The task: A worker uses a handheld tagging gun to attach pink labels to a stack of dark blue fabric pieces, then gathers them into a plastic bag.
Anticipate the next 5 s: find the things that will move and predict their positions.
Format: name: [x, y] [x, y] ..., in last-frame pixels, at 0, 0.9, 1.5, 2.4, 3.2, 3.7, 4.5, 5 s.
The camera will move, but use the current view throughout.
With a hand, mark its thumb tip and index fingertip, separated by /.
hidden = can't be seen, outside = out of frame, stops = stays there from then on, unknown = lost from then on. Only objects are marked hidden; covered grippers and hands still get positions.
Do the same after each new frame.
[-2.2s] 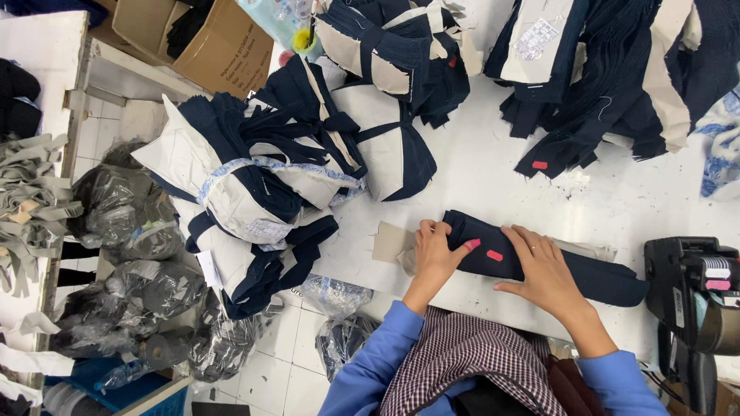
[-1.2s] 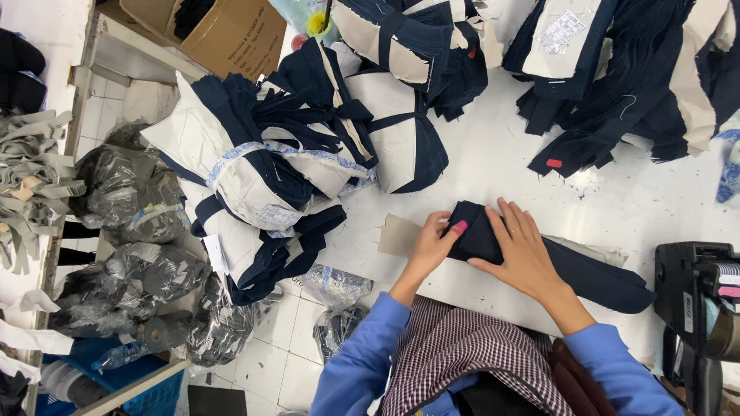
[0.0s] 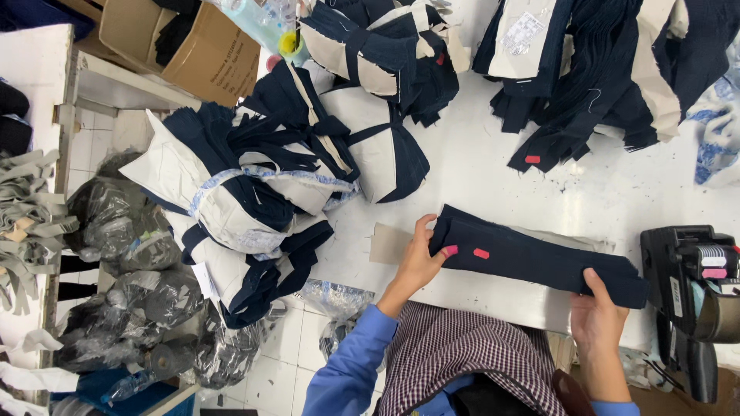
stack of long navy fabric pieces: [536, 259] [526, 261] [522, 265] [512, 268] [535, 245] [513, 249] [534, 247] [530, 249]
beige paper pattern piece: [390, 244] [390, 244] [390, 244] [390, 244] [390, 244] [395, 265] [486, 241] [490, 242]
left hand: [454, 255]/[435, 227] [471, 274]/[490, 237] [467, 269]/[476, 255] [454, 278]/[464, 250] [464, 254]/[459, 208] [393, 262]/[381, 255] [470, 255]/[445, 220] [498, 250]/[500, 219]
right hand: [588, 281]/[611, 270] [525, 290]/[530, 249] [538, 289]/[535, 254] [529, 299]/[530, 256] [556, 251]/[572, 231] [400, 297]/[402, 258] [538, 260]/[540, 256] [531, 247]/[537, 220]

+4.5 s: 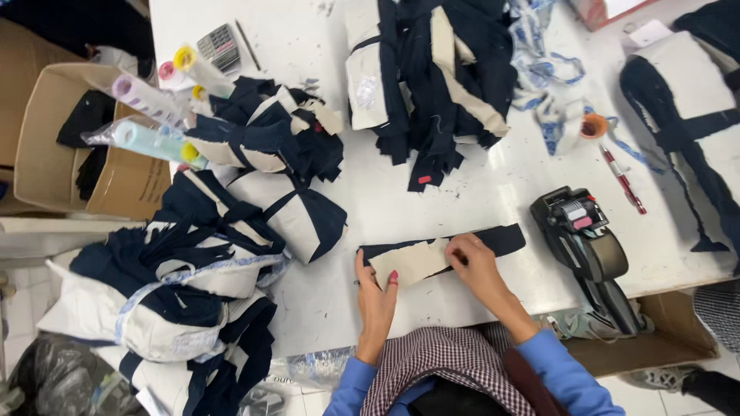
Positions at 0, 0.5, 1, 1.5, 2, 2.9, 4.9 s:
white and blue fabric tie strip: [555, 127] [555, 127] [525, 95] [511, 113] [516, 99] outside [312, 246]
left hand: [393, 282]/[361, 260] [414, 268]/[405, 242] [420, 256]/[408, 231] [415, 254]/[400, 229] [386, 264]/[381, 240] [395, 180]/[403, 165] outside
right hand: [448, 264]/[447, 261] [433, 256]/[430, 232] [513, 130]/[524, 109] [496, 154]/[508, 135] [520, 130]/[513, 129] outside [637, 19]/outside

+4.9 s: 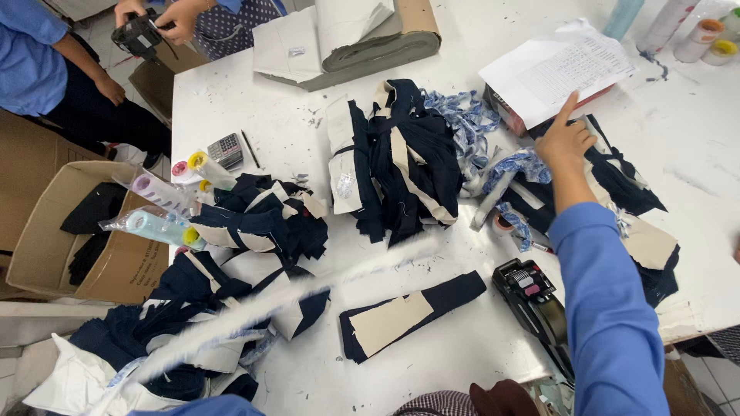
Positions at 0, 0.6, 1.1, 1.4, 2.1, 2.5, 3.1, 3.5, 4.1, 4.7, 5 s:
stack of long navy fabric pieces: [413, 314] [413, 314] [413, 314] [413, 314] [413, 314] [416, 309] [423, 334] [414, 339] [408, 331] stops
beige paper pattern piece: [391, 321] [391, 321] [391, 321] [391, 321] [391, 321] [394, 319] [394, 333] [400, 320] [383, 300] stops
white and blue fabric tie strip: [289, 295] [243, 312] [318, 305] [313, 326] [392, 362] [381, 366] [381, 366] [381, 366] [372, 339] [359, 321] [367, 315]
left hand: outside/[2, 371] [109, 291]/[136, 298] [354, 302]/[352, 275] [313, 296]/[335, 299] [344, 381]/[339, 378] [383, 338]/[372, 302] [373, 337]/[385, 305] [394, 289]/[408, 264] [362, 370]/[360, 376] [404, 316]/[399, 310] [389, 311]/[393, 308]
right hand: [547, 127]/[585, 98] [386, 319]/[382, 324] [378, 283]/[359, 268] [405, 273]/[401, 282] [451, 345]/[461, 344] [418, 328]/[412, 289] [417, 349]/[433, 328] [410, 343]/[432, 342] [432, 307]/[424, 299] [384, 306]/[367, 296] [398, 302]/[398, 300]

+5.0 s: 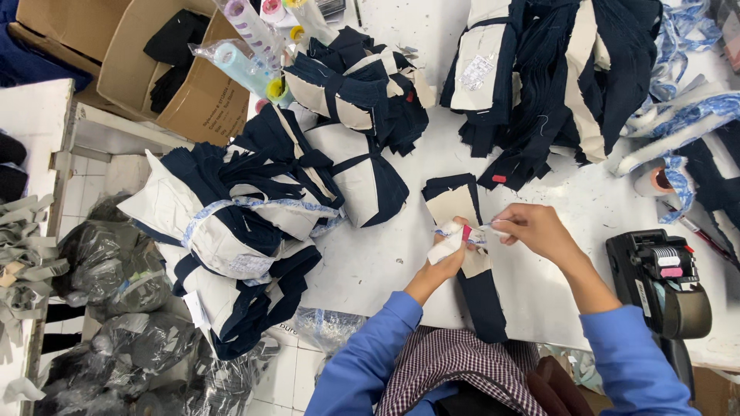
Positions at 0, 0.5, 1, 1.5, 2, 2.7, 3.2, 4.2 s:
white and blue fabric tie strip: [465, 237] [453, 261] [464, 255] [491, 245] [488, 246] [497, 251] stops
left hand: [472, 236]/[477, 235] [474, 257]/[467, 253] [460, 261]/[463, 254] [496, 265]/[485, 255] [476, 261]/[483, 260] [489, 256]/[491, 261] [480, 253]/[489, 258] [489, 272]/[485, 261]
right hand: [494, 233]/[493, 231] [471, 245]/[479, 249] [522, 242]/[514, 237] [513, 255]/[512, 257] [508, 252]/[503, 252] [495, 250]/[490, 243] [499, 265]/[502, 256] [495, 255]/[489, 255]

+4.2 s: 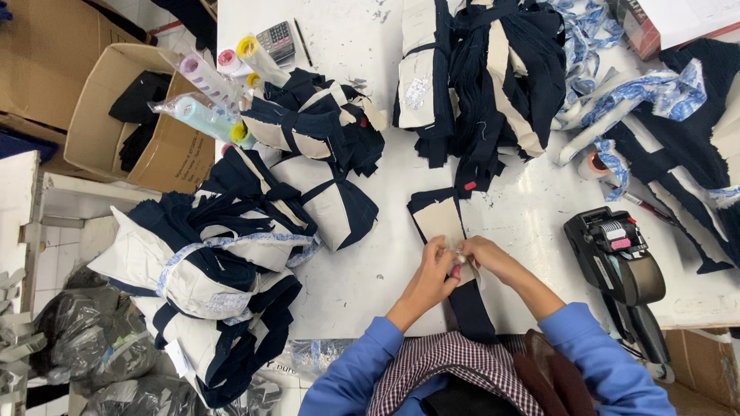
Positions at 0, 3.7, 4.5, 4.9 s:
white and blue fabric tie strip: [458, 255] [492, 217] stops
clear plastic bag: hidden [413, 387] [424, 404] outside
left hand: [458, 276]/[452, 265] outside outside outside
right hand: [463, 258]/[458, 259] [452, 383]/[435, 378] outside outside

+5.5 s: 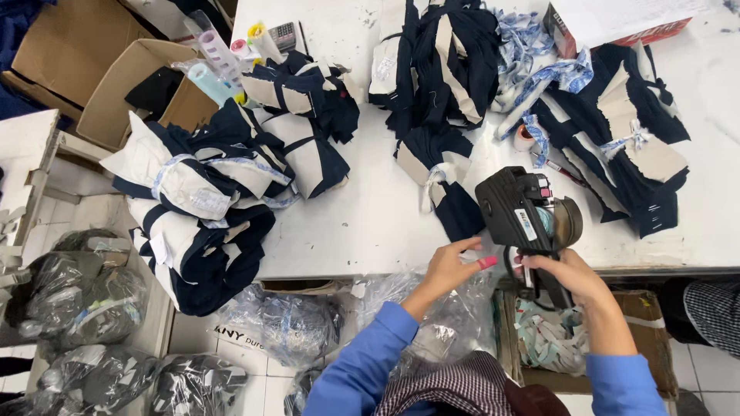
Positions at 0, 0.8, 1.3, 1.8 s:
black label gun: [527, 217] [527, 172] stops
pale blue label backing strip: hidden hidden [394, 287] [431, 277]
left hand: [493, 265]/[481, 245] [445, 266]/[447, 261] [241, 252]/[250, 251] [456, 343]/[439, 265]
right hand: [511, 261]/[524, 259] [529, 205]/[553, 202] [518, 338]/[522, 326] [435, 273]/[425, 277]

